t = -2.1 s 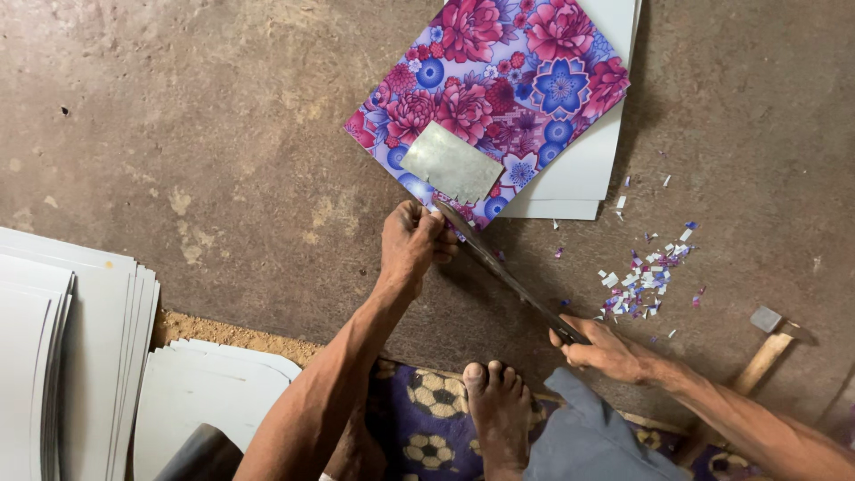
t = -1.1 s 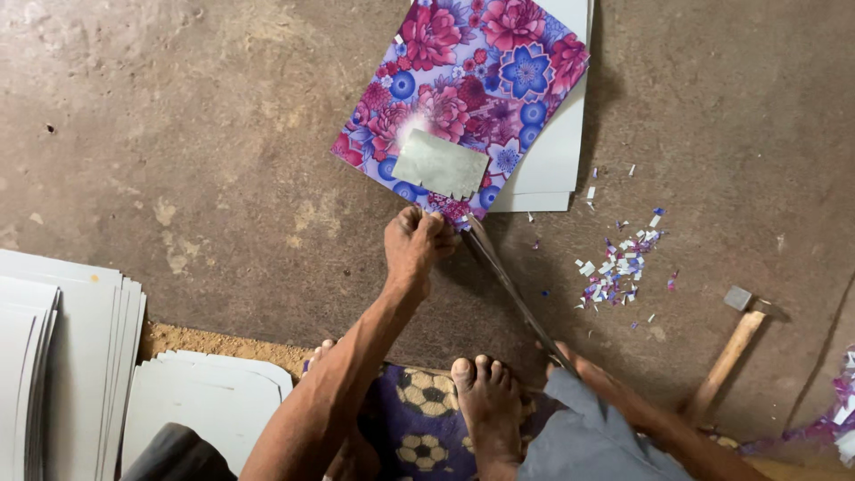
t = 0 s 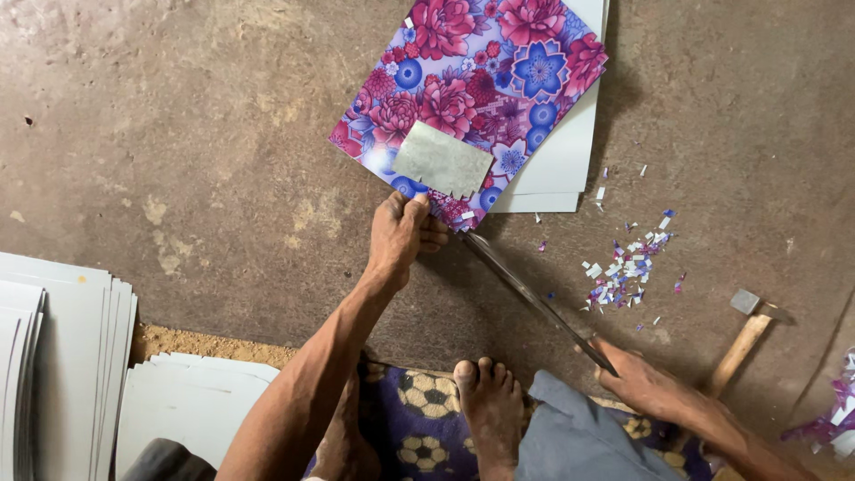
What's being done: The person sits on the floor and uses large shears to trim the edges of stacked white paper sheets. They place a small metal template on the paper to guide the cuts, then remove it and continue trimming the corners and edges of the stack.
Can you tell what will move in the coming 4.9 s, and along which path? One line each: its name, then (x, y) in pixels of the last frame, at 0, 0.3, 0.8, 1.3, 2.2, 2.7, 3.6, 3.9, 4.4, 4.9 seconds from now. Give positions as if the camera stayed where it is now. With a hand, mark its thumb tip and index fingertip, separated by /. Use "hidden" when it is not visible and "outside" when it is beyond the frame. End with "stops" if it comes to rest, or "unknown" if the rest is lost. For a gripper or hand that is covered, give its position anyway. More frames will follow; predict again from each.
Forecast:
floral sheets with white backs: (469, 96) (468, 97) (464, 95) (466, 92) (468, 94) (468, 96) (500, 112) (510, 107) stops
large metal shears: (533, 299) (503, 274) (497, 275) (500, 271) (495, 274) (499, 270) (582, 298) (562, 283) (560, 270) (576, 267)
left hand: (421, 194)/(430, 203) (419, 194)/(426, 206) (417, 194)/(424, 206) (418, 194)/(427, 206) (436, 202)/(445, 213) (437, 199)/(445, 211) (512, 207)/(521, 209) (537, 208)/(539, 214) (535, 212)/(549, 222) (535, 212)/(543, 214)
right hand: (586, 366)/(580, 335) (565, 354)/(536, 314) (556, 354)/(534, 301) (557, 342)/(554, 337) (512, 353)/(499, 348) (525, 356)/(520, 358) (500, 352)/(507, 345) (498, 353)/(500, 335) (519, 349)/(511, 309) (572, 364)/(553, 341)

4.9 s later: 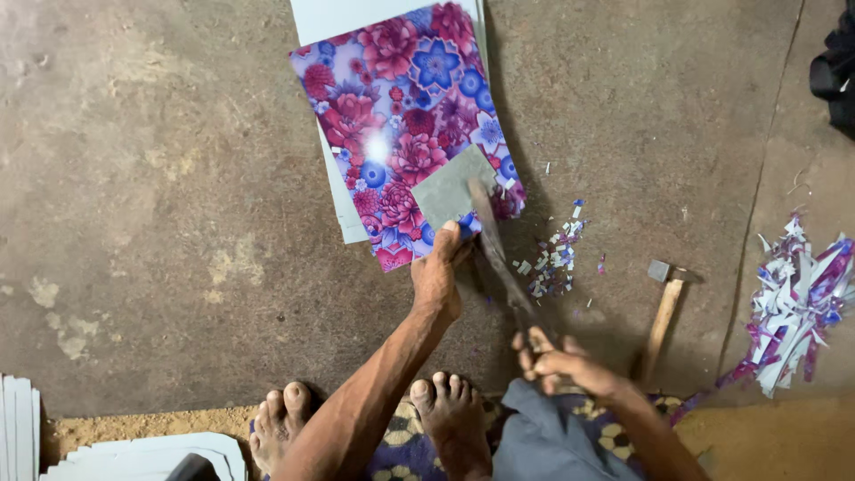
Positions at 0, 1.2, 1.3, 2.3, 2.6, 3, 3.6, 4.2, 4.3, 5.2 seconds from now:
large metal shears: (502, 267) (507, 338) stops
wooden-handled hammer: (660, 326) (660, 326) (660, 326) (660, 326) (660, 326) (660, 326) (644, 315) (537, 287) (521, 281) (596, 316)
left hand: (454, 223)/(464, 222) (425, 220)/(444, 224) (426, 219)/(444, 225) (421, 223)/(440, 228) (418, 221)/(438, 228) (458, 257)/(459, 285) (454, 196)/(441, 195) (456, 203)/(437, 200) (455, 204)/(436, 201) (460, 216)/(449, 174)
right hand: (515, 361)/(496, 342) (497, 257)/(502, 232) (497, 235)/(505, 216) (494, 228)/(475, 195) (495, 290)/(494, 275) (599, 271)/(625, 238) (625, 335)/(657, 316) (532, 308)/(538, 280) (528, 312)/(531, 283) (596, 329)/(601, 306)

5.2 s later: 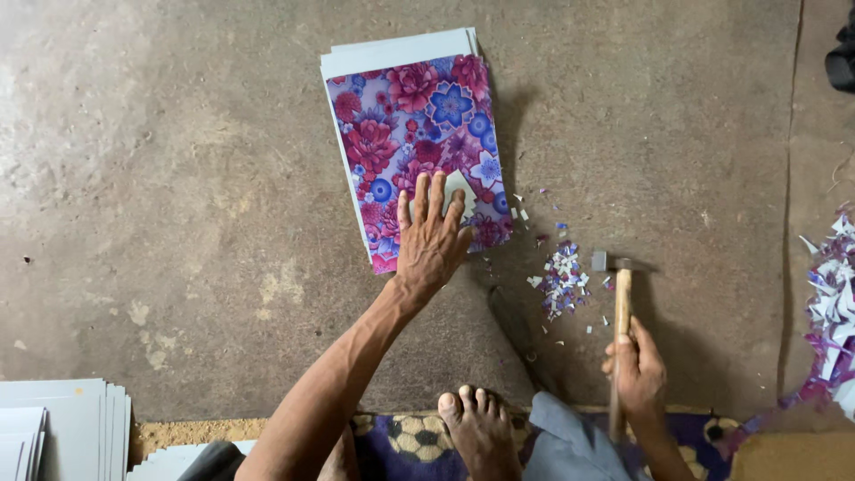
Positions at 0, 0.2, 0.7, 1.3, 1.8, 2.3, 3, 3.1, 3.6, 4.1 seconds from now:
floral sheets with white backs: (419, 160) (419, 160) (419, 160) (419, 160) (419, 112) (368, 223) (405, 206) (404, 206) (396, 208) (400, 220)
small notched metal template: (448, 199) (449, 212) (457, 305) stops
left hand: (471, 232)/(459, 195) (467, 241)/(455, 204) (391, 206)/(359, 170) (557, 274)/(563, 224) (420, 223)/(419, 198) (333, 294)/(344, 282) (362, 310)/(345, 286) (364, 311)/(345, 289) (365, 321)/(326, 303) (445, 297)/(467, 268)
right hand: (624, 339)/(629, 316) (615, 323)/(624, 303) (509, 248)/(502, 243) (529, 233)/(514, 227) (502, 257)/(488, 232) (444, 304)/(436, 302) (491, 282)/(505, 246) (491, 282)/(504, 246) (499, 271)/(492, 254) (499, 283)/(501, 253)

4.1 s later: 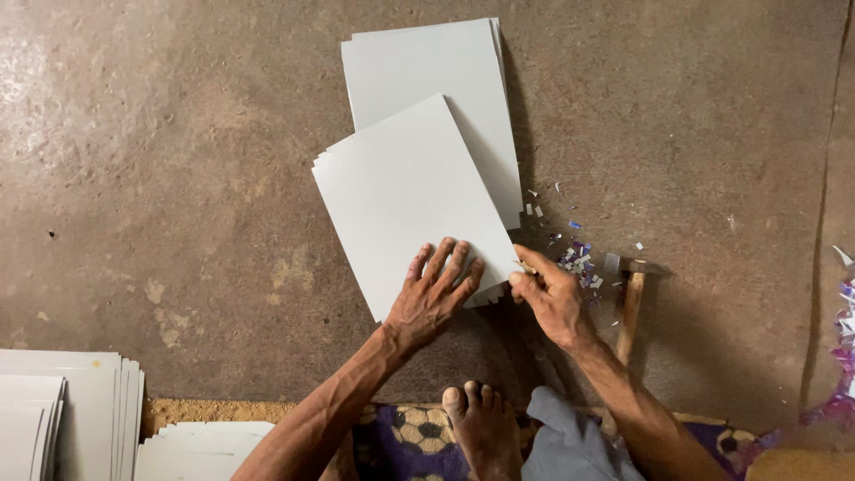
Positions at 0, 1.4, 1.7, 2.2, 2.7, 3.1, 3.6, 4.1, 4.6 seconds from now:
large metal shears: (537, 353) (564, 351) (549, 337) (558, 333) (549, 318) (544, 299) stops
left hand: (456, 291)/(480, 262) (484, 288)/(480, 275) (481, 289)/(483, 272) (500, 286)/(500, 259) (513, 274)/(513, 252) (517, 271)/(516, 250) (522, 269)/(517, 244) stops
right hand: (512, 279)/(516, 249) (450, 397)/(468, 395) (448, 393)/(469, 390) (450, 394)/(472, 387) (450, 400)/(464, 395) (450, 396)/(466, 395) (451, 393)/(468, 395) stops

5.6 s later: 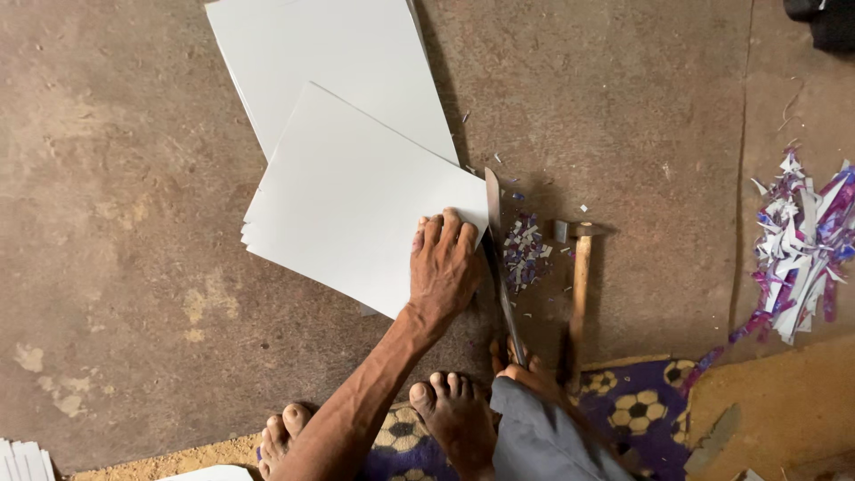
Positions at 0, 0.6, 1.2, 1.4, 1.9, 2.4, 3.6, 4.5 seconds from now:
floral sheets with white backs: (361, 202) (361, 200) (376, 200) (376, 200) (374, 198) (373, 197) (341, 227) (341, 228)
large metal shears: (500, 273) (492, 268) (493, 257) (492, 258) (489, 261) (503, 259) (484, 311) (484, 303)
left hand: (468, 253)/(464, 229) (457, 265)/(460, 224) (475, 261)/(474, 227) (472, 262)/(473, 226) (470, 262)/(472, 226) (470, 265)/(471, 228) (409, 331)/(419, 298) (439, 296)/(455, 268)
right hand: (492, 385)/(492, 377) (494, 376)/(493, 359) (476, 354)/(456, 329) (456, 341)/(456, 326) (448, 342)/(447, 326) (494, 351)/(491, 353) (418, 391)/(429, 389) (412, 395)/(427, 386)

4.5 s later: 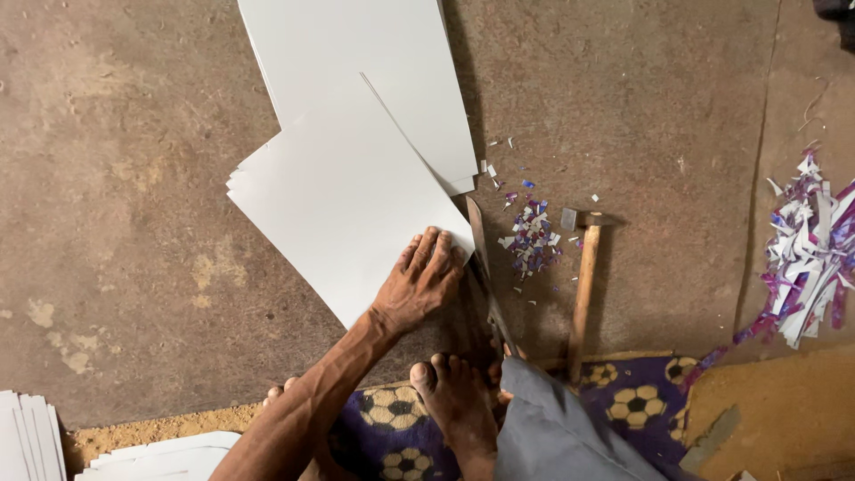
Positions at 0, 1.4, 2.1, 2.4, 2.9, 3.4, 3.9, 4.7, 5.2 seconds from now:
floral sheets with white backs: (351, 203) (352, 197) (349, 193) (348, 193) (348, 194) (338, 210) (298, 218) stops
large metal shears: (489, 287) (488, 274) (493, 272) (491, 268) (489, 269) (479, 292) (446, 329) stops
curved corner offcuts: hidden hidden hidden hidden hidden (463, 239) (463, 239) (770, 258) hidden
left hand: (444, 277)/(463, 250) (456, 264)/(462, 234) (455, 263)/(463, 233) (456, 259)/(464, 225) (458, 262)/(464, 233) (426, 292)/(445, 266) (353, 325)/(385, 303) stops
right hand: (413, 373)/(428, 367) (413, 367)/(435, 365) (478, 354)/(474, 354) (504, 353)/(495, 347) (438, 373)/(453, 356) (411, 368)/(432, 352) (498, 310)/(491, 271) (742, 257)/(767, 258) (411, 176)/(402, 167)

